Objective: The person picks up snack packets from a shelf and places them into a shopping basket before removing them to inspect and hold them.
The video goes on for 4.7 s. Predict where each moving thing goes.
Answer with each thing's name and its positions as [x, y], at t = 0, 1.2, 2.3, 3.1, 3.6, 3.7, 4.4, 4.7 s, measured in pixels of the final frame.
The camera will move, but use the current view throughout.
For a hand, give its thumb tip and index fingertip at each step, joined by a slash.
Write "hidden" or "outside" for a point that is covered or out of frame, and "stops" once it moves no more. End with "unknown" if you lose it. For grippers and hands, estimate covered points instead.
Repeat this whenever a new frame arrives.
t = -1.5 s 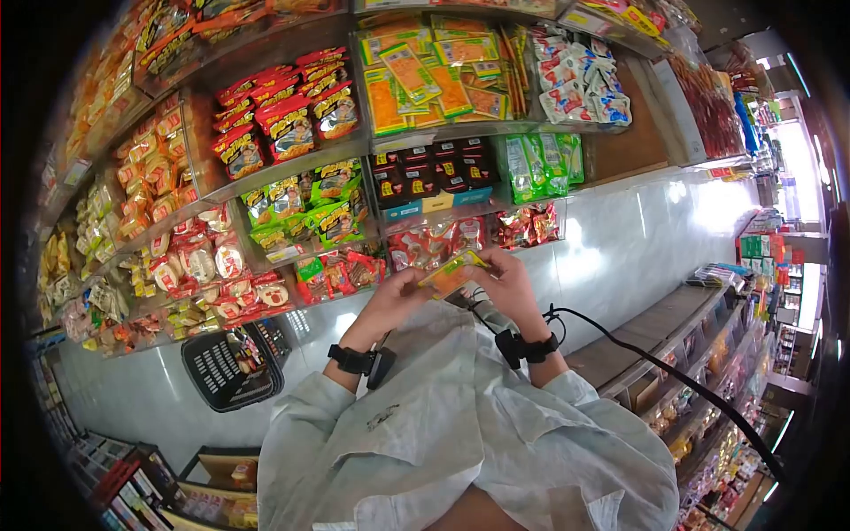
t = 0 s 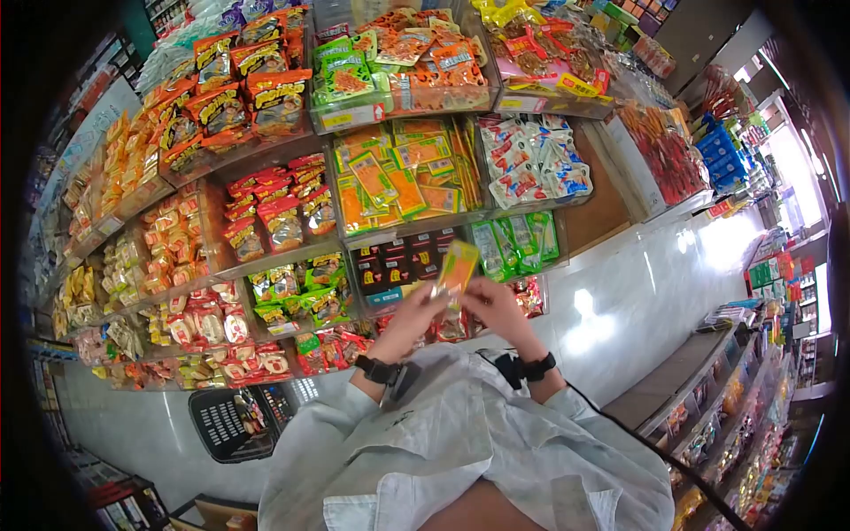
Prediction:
orange snack packet with green border: [456, 269] [422, 200] hidden hidden hidden hidden hidden hidden
left hand: [449, 295]/[455, 288] [408, 366]/[413, 361] outside/[345, 528] [249, 530]/[247, 525] [247, 506]/[251, 505] [251, 498]/[256, 497] [244, 468]/[240, 473] [243, 467]/[238, 469]
right hand: [463, 299]/[461, 293] [452, 397]/[444, 385] outside [223, 515]/[221, 510] [195, 463]/[197, 460] [192, 454]/[193, 451] [243, 414]/[247, 411] [252, 406]/[246, 389]

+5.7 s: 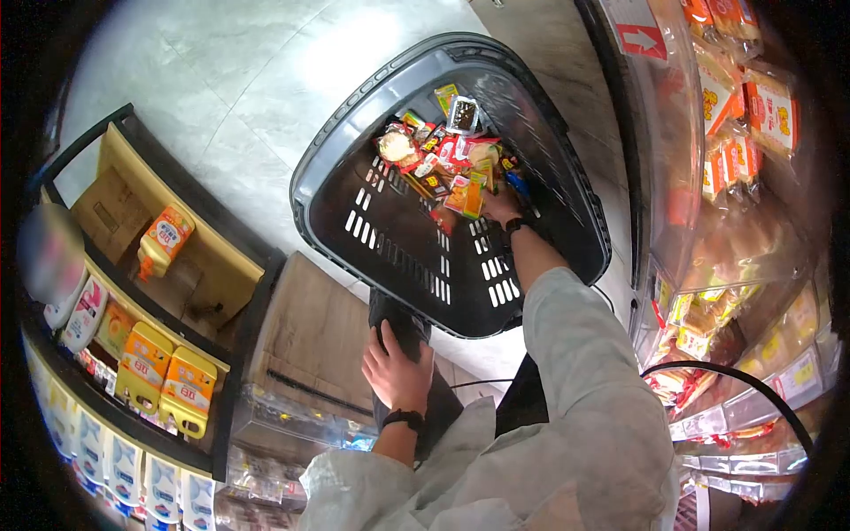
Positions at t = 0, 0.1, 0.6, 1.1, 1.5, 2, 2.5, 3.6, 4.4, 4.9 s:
orange snack packet with green border: hidden hidden hidden hidden hidden hidden hidden [440, 145] [401, 142] [441, 177]
orange snack packet with green border: hidden hidden hidden hidden hidden hidden hidden [416, 174] [397, 173] [416, 203]
round rice cracker in red wrapper: [481, 153] [481, 153] [481, 153] [481, 153] [481, 153] hidden hidden [434, 193] hidden hidden
left hand: [419, 344]/[383, 323] [419, 344]/[383, 323] [415, 348]/[380, 325] [414, 351]/[377, 327] [419, 347]/[386, 324] [417, 349]/[382, 326] [422, 345]/[386, 321] [426, 345]/[389, 322] [411, 356]/[374, 337] [416, 357]/[384, 340]
right hand: [480, 189]/[490, 180] [480, 194]/[493, 182] [461, 199]/[494, 169] [473, 191]/[484, 187] [474, 179]/[483, 170] [467, 160]/[472, 133] [449, 168]/[455, 150] [423, 159]/[438, 137] [389, 160]/[407, 152] [421, 196]/[427, 181]

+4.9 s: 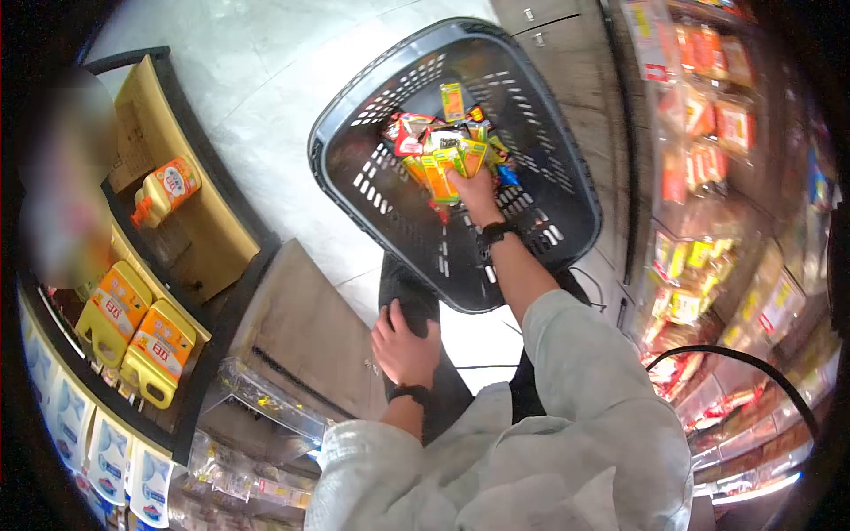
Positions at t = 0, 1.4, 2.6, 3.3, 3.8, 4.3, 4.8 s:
orange snack packet with green border: [465, 157] outside outside outside outside [552, 506] [610, 492]
orange snack packet with green border: [440, 177] outside outside outside outside [548, 519] [603, 498]
left hand: [426, 322]/[395, 301] outside outside outside outside [559, 519]/[558, 508] [612, 497]/[609, 486]
right hand: [446, 169]/[451, 159] outside outside outside outside [556, 524]/[558, 519] [614, 508]/[615, 503]

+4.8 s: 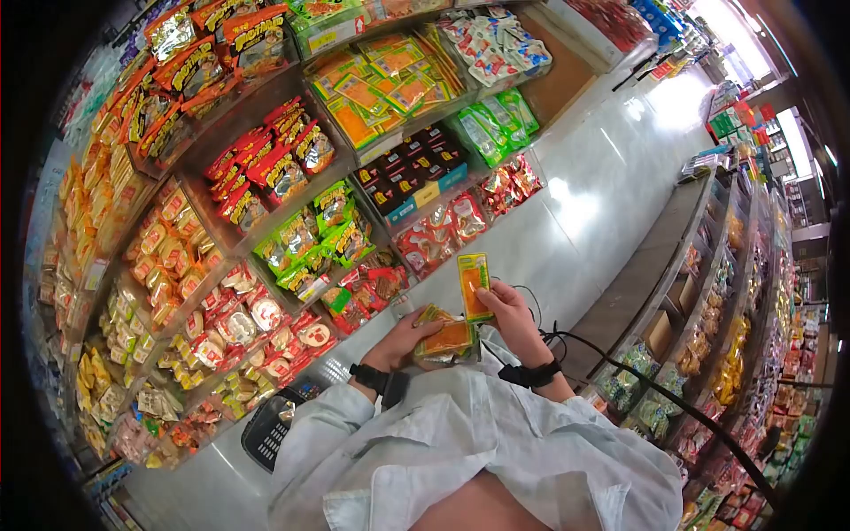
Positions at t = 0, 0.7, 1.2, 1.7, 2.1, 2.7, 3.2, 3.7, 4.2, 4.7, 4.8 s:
orange snack packet with green border: [474, 285] [377, 64] stops
orange snack packet with green border: [445, 339] [421, 250] [424, 252] [436, 280] [444, 275] hidden hidden hidden hidden hidden hidden
orange snack packet with green border: hidden hidden [397, 247] [437, 308] [433, 311] [411, 261] [392, 236] hidden hidden hidden hidden
small clear tray of dark snack: hidden hidden hidden hidden hidden [419, 286] [409, 262] [390, 295] [406, 302] [445, 289] [458, 282]
left hand: [441, 322]/[445, 311] [404, 239]/[397, 232] [408, 246]/[407, 241] [429, 304]/[432, 281] [430, 310]/[433, 292] [409, 260]/[400, 249] [395, 245]/[387, 239] [387, 296]/[379, 267] [401, 307]/[397, 285] [446, 312]/[441, 275] [459, 306]/[450, 267]
right hand: [482, 289]/[473, 290] [420, 104]/[412, 93] [431, 249]/[413, 227] [445, 283]/[457, 276] [455, 265]/[458, 269] [404, 156]/[392, 146] [411, 228]/[403, 219] [390, 135]/[392, 112] [411, 301]/[403, 281] [456, 282]/[452, 271] [469, 273]/[465, 266]

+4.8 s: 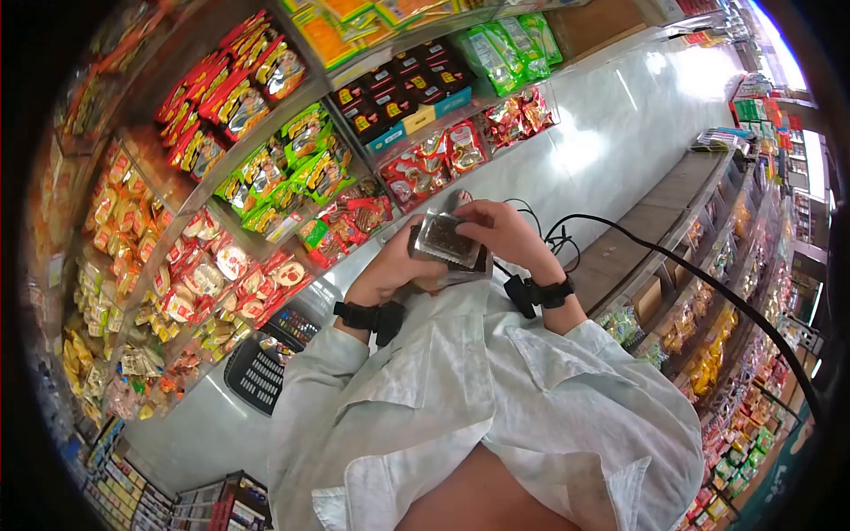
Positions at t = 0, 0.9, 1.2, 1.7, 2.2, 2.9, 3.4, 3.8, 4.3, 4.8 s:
small clear tray of dark snack: [448, 239] [501, 131] [473, 98] hidden hidden hidden hidden hidden hidden hidden
small clear tray of dark snack: [467, 265] [511, 213] [488, 210] [437, 243] [428, 230] [424, 117] [410, 108] hidden hidden hidden
small clear tray of dark snack: hidden hidden hidden hidden hidden [461, 188] [472, 182] [466, 184] [464, 62] hidden
small clear tray of dark snack: hidden hidden hidden hidden hidden hidden hidden hidden [409, 238] [388, 267]
orange snack packet with green border: hidden hidden hidden hidden hidden hidden hidden hidden [410, 219] [391, 250]
round rice cracker in red wrapper: hidden [496, 247] [467, 246] [421, 284] [413, 273] [460, 229] [480, 220] [468, 220] [432, 252] [409, 283]
left hand: [446, 273]/[439, 218] [502, 229]/[478, 198] [474, 226]/[449, 193] [422, 265]/[403, 228] [415, 251]/[392, 221] [459, 207]/[425, 189] [475, 200]/[444, 186] [468, 198]/[438, 183] [430, 239]/[404, 217] [405, 272]/[386, 248]
right hand: [462, 230]/[459, 218] [516, 143]/[509, 120] [491, 109]/[490, 103] [426, 130]/[424, 96] [425, 222]/[408, 204] [430, 121]/[421, 107] [421, 137]/[404, 117] [485, 182]/[460, 177] [465, 70]/[467, 54] [415, 145]/[416, 130]

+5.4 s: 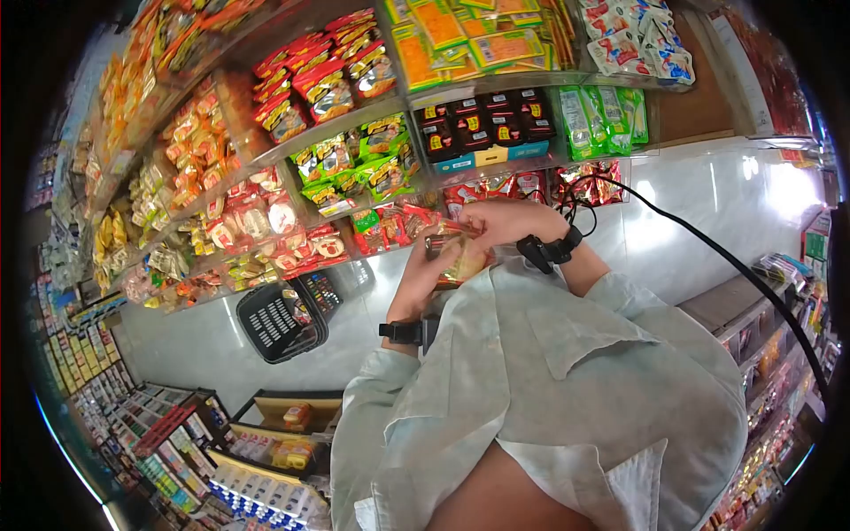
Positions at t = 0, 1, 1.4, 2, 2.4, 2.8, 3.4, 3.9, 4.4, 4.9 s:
small clear tray of dark snack: [442, 244] [517, 172] [506, 163] [505, 134] [503, 134] [503, 134] [503, 134] [501, 133] [526, 125] hidden
orange snack packet with green border: hidden hidden hidden hidden [404, 240] [431, 218] [494, 21] stops
round rice cracker in red wrapper: [461, 260] [526, 203] [525, 202] [429, 252] [413, 271] [437, 259] [470, 232] [493, 239] [478, 256] [466, 254]
left hand: [456, 247]/[447, 226] [499, 172]/[503, 179] [523, 199]/[512, 175] [423, 252]/[424, 228] [404, 271]/[408, 245] [432, 260]/[421, 214] [468, 232]/[449, 191] [490, 238]/[475, 197] [475, 255]/[459, 214] [461, 253]/[449, 212]
right hand: [472, 254]/[469, 232] [546, 181]/[534, 168] [527, 168]/[515, 159] [503, 152]/[499, 135] [444, 202]/[443, 189] [442, 218]/[440, 207] [534, 78]/[526, 64] [506, 161]/[504, 128] [528, 116]/[533, 110] [505, 154]/[508, 137]

